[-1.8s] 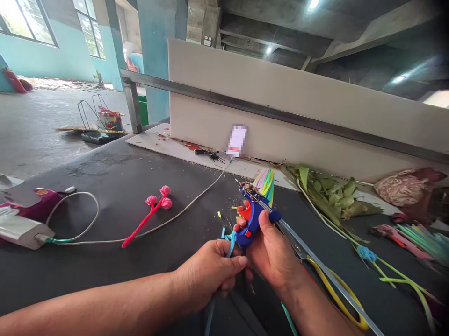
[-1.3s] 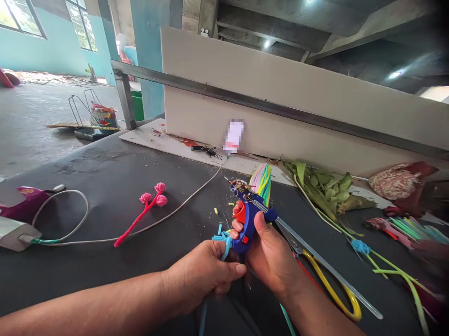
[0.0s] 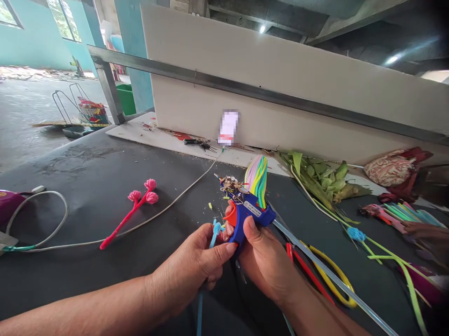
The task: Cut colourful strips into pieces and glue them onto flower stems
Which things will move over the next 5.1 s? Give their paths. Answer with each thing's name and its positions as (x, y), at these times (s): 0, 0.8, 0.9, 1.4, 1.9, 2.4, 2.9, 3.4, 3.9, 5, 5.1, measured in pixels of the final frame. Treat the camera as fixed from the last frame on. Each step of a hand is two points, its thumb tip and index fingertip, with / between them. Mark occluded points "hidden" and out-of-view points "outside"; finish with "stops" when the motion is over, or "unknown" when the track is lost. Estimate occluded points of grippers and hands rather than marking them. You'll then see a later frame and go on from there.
blue hot glue gun: hidden (247, 208) (248, 207) (249, 211) (249, 207) (253, 208) stops
long light blue pipe cleaner stem: (206, 270) (205, 268) (205, 267) (191, 248) (182, 239) (185, 240) (184, 235) (181, 234) (182, 238) (186, 242) (185, 241)
left hand: (236, 243)/(224, 244) (232, 229)/(229, 242) (227, 225)/(228, 240) (198, 200)/(207, 213) (198, 194)/(205, 197) (200, 197)/(209, 203) (194, 191)/(197, 200) (192, 189)/(195, 198) (198, 191)/(198, 201) (198, 196)/(202, 204) (198, 197)/(202, 205)

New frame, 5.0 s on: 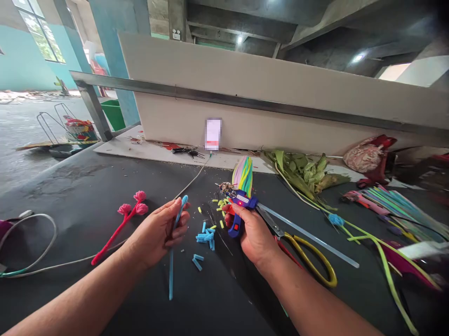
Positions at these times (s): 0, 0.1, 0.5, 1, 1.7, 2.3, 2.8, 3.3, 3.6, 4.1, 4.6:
blue hot glue gun: (238, 204) (235, 204) (234, 204) (228, 210) (229, 212) (229, 208) (237, 205) (233, 203) (230, 207) (227, 214) (229, 214)
long light blue pipe cleaner stem: (173, 245) (171, 244) (172, 251) (183, 261) (182, 260) (183, 256) (172, 246) (173, 247) (176, 251) (182, 262) (188, 265)
left hand: (181, 200)/(186, 208) (182, 202)/(187, 209) (192, 209)/(188, 215) (208, 224)/(205, 236) (214, 229)/(208, 238) (206, 223)/(201, 230) (188, 205)/(185, 208) (193, 208)/(188, 215) (201, 217)/(197, 224) (211, 230)/(208, 239) (212, 228)/(210, 239)
right hand: (232, 204)/(230, 202) (231, 204)/(227, 203) (229, 205)/(225, 205) (215, 222)/(211, 220) (214, 223)/(212, 226) (218, 218)/(213, 220) (231, 205)/(227, 203) (227, 208)/(222, 203) (219, 217)/(216, 215) (212, 227)/(209, 230) (212, 223)/(214, 223)

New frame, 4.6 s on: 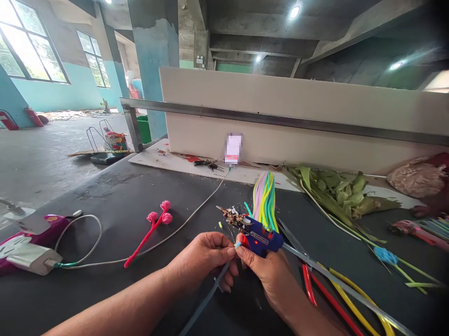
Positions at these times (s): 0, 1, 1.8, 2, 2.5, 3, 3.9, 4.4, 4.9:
long light blue pipe cleaner stem: (214, 287) (211, 262) stops
left hand: (238, 250)/(236, 261) (211, 216)/(208, 222) stops
right hand: (237, 244)/(238, 244) (242, 248)/(237, 258) (240, 248)/(239, 268) (239, 248)/(242, 269) (239, 249)/(243, 270) (238, 249)/(248, 275) (241, 246)/(235, 258) (244, 244)/(235, 249) (245, 244)/(235, 248)

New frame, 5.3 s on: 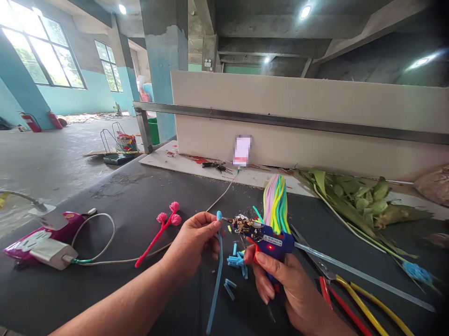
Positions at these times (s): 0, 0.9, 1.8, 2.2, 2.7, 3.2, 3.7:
right hand: (257, 251)/(247, 257) (254, 253)/(255, 272) (251, 255)/(266, 293) (255, 253)/(257, 281) (255, 253)/(252, 275) (256, 255)/(263, 288) (262, 250)/(248, 254)

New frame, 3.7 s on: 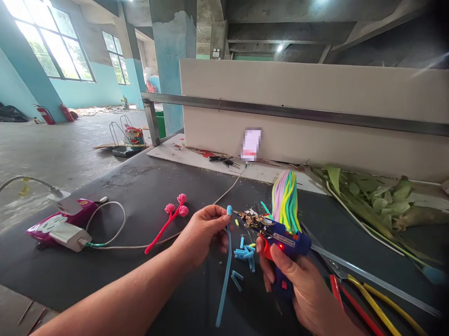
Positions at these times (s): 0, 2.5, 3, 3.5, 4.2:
blue hot glue gun: (281, 240) hidden hidden (305, 238) (290, 244)
long light blue pipe cleaner stem: (229, 265) (239, 258) (242, 250) (222, 250) (229, 256)
left hand: (233, 215)/(228, 220) (329, 299)/(333, 322) (348, 317)/(322, 308) (239, 202)/(239, 218) (238, 209)/(240, 218)

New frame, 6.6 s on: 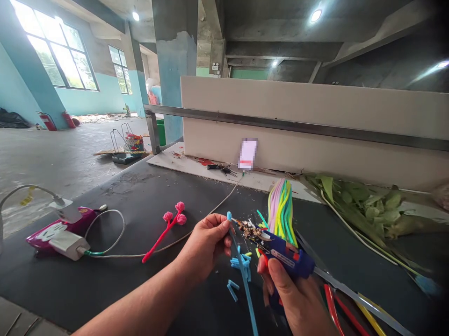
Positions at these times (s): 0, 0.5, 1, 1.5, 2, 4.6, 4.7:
blue hot glue gun: (279, 253) (281, 253) (281, 246) (279, 243) (281, 242) hidden (277, 257)
long light blue pipe cleaner stem: (242, 270) (243, 271) (241, 269) (241, 268) (230, 273) stops
right hand: (272, 261)/(264, 275) (267, 262)/(273, 295) (273, 251)/(262, 251) (284, 240)/(266, 258) (268, 246)/(261, 247) unknown

